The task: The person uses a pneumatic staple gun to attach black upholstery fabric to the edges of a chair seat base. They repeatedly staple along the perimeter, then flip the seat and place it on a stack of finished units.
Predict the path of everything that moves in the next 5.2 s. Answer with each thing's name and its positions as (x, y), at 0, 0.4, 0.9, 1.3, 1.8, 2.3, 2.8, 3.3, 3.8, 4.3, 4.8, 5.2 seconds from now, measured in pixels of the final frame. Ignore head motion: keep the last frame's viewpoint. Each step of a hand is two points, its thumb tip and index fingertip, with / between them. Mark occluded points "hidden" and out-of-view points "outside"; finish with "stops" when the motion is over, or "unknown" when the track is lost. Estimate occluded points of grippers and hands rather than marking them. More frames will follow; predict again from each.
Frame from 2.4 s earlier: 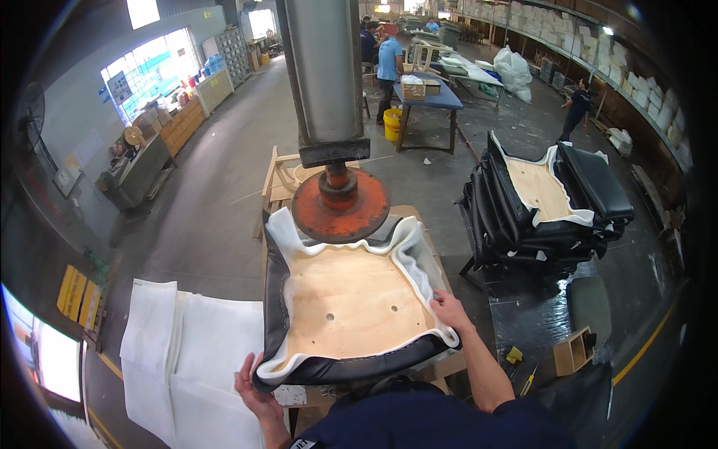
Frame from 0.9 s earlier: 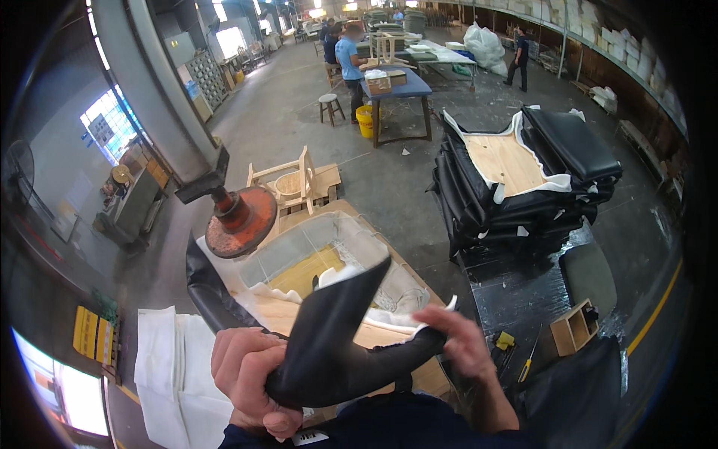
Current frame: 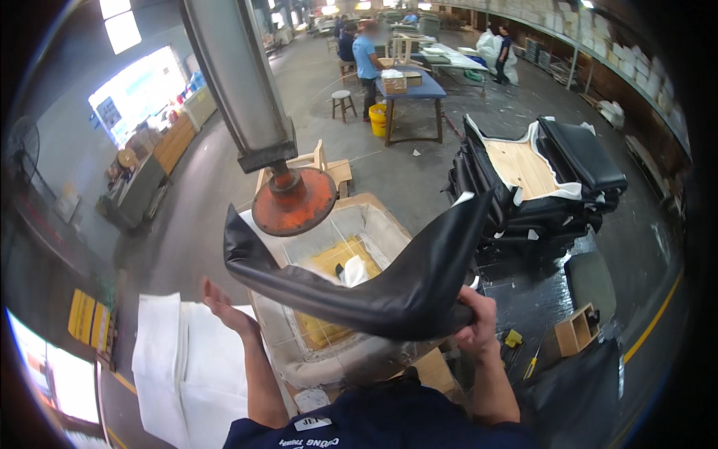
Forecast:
black upholstered chair seat with plywood base: (361, 294) (377, 272) (377, 344) (429, 351) (511, 292) (431, 272) (423, 279) (429, 281) (426, 280) (503, 153) (524, 162) (524, 167)
left hand: (206, 297)/(207, 277) (268, 262)/(287, 248) (278, 300)/(296, 295) (305, 302)/(332, 302) (421, 214)/(436, 234) (378, 192)/(367, 201) (380, 255)/(371, 235) (358, 301)/(340, 299) (337, 303)/(331, 304) (495, 70)/(488, 58) (411, 264)/(407, 263) (372, 349)/(373, 347)
right hand: (452, 345)/(447, 279) (480, 316)/(475, 287) (482, 345)/(477, 329) (530, 390)/(528, 373) (575, 370)/(570, 348) (506, 295)/(485, 290) (490, 302)/(483, 304) (499, 314)/(480, 319) (486, 254)/(485, 257) (548, 215)/(537, 211) (543, 184)/(538, 194) (543, 188)/(541, 199)

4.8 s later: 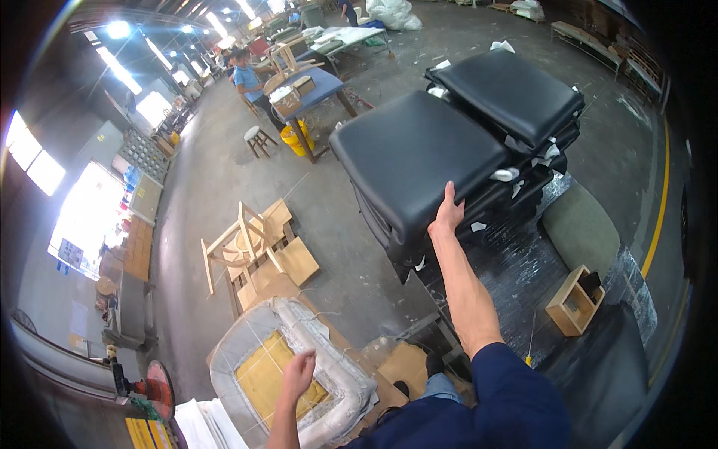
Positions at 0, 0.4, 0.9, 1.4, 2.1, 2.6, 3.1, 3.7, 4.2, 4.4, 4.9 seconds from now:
left hand: (313, 359)/(314, 354) (327, 424)/(329, 421) (330, 421)/(329, 419) (328, 421)/(329, 419) (337, 428)/(327, 416) (334, 426)/(323, 414) (328, 422)/(313, 411) (326, 425)/(308, 413) unknown
right hand: (451, 181)/(456, 187) (456, 183)/(464, 190) (454, 184)/(460, 190) (484, 240)/(485, 233) (476, 427)/(477, 418) (484, 426)/(483, 419) (545, 423)/(546, 416) (517, 426)/(535, 406) stops

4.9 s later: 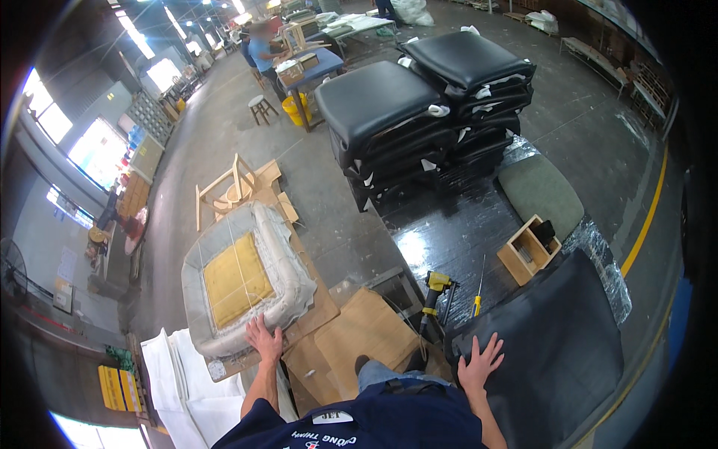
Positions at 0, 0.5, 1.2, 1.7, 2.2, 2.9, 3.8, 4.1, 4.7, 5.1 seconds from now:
black upholstery fabric sheet: (547, 350) (547, 350) (548, 360) (554, 359) (561, 362) (539, 357) (526, 358) (427, 365) (337, 315) (273, 324)
left hand: (278, 331)/(260, 315) (276, 332)/(258, 315) (275, 329)/(257, 311) (272, 326)/(254, 309) (271, 326)/(253, 308) (283, 332)/(262, 315) (288, 330)/(270, 314) (324, 359)/(303, 328) (289, 372)/(296, 361) (227, 331)/(239, 326)
right hand: (462, 361)/(476, 339) (476, 356)/(482, 343) (497, 349)/(498, 344) (508, 350)/(509, 344) (524, 354)/(524, 348) (539, 343)/(547, 330) (660, 349)/(666, 313) (530, 435)/(554, 409) (274, 187)/(320, 198) (308, 204)/(338, 223)

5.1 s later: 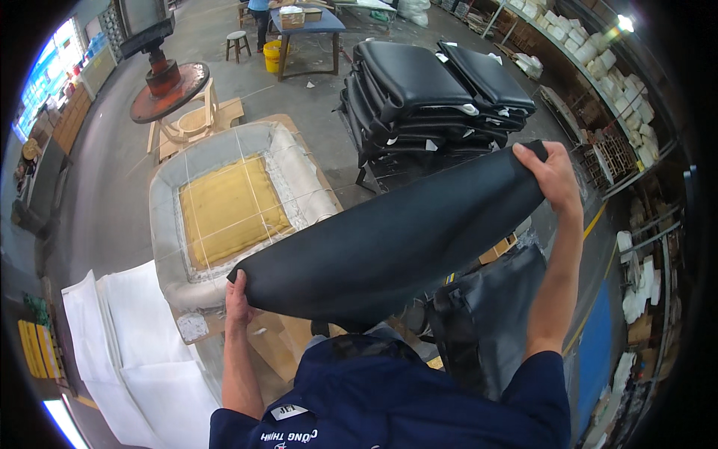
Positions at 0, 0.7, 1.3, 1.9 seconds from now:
black upholstery fabric sheet: (390, 247) (357, 276) (216, 210) (233, 242)
left hand: (239, 270)/(251, 263) (233, 277)/(241, 284) (98, 182)/(97, 194) (166, 327)/(164, 326)
right hand: (516, 146)/(520, 165) (464, 241)/(478, 248) (325, 117)/(336, 124) (375, 250)/(374, 253)

